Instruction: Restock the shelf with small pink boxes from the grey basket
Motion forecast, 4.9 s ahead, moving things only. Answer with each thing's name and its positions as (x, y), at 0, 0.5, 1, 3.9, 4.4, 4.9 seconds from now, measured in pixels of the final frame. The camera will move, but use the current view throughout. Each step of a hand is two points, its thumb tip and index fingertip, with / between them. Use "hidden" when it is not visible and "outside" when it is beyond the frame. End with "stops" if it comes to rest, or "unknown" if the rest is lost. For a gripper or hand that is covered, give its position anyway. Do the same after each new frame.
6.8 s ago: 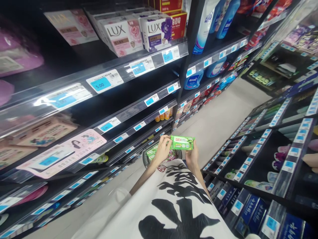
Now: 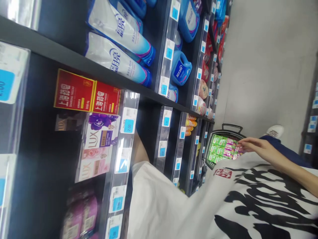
right hand: (240, 143)/(237, 144) (264, 146)/(257, 143) (264, 172)/(257, 168) unknown

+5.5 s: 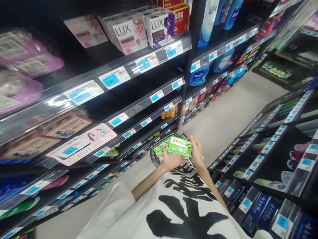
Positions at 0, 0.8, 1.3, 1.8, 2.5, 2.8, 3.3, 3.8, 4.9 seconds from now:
green wrapped soap bar: (180, 147) (182, 152) (184, 148) (193, 141) (192, 141) (192, 142) (187, 141) (176, 142) (176, 142)
left hand: (169, 143)/(186, 142) (186, 157)/(184, 143) (189, 156)/(182, 141) (184, 148)/(181, 140) (179, 143)/(178, 143) (179, 143)/(178, 143) (186, 147)/(181, 136) (169, 138)/(183, 140) (172, 141)/(172, 139)
right hand: (190, 136)/(184, 141) (182, 149)/(179, 145) (190, 141)/(187, 140) unknown

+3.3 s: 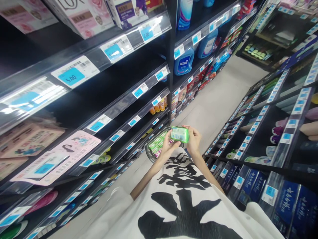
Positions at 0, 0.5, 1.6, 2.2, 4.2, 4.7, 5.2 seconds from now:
green wrapped soap bar: (180, 135) (169, 137) (168, 137) (159, 117) hidden hidden (147, 45)
left hand: (179, 141)/(173, 130) (160, 134)/(176, 134) (165, 137)/(165, 135) (156, 113)/(151, 109) unknown
right hand: (190, 126)/(185, 128) (178, 131)/(175, 128) (174, 133)/(175, 130) (184, 133)/(180, 132) (202, 131)/(198, 133) (204, 128)/(200, 131) (207, 142)/(203, 144)

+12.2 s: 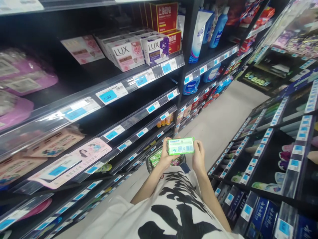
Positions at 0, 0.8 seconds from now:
green wrapped soap bar: (180, 146) (187, 144)
left hand: (182, 156)/(172, 141) (175, 144)/(174, 147)
right hand: (194, 141)/(192, 144) (202, 142)/(200, 144)

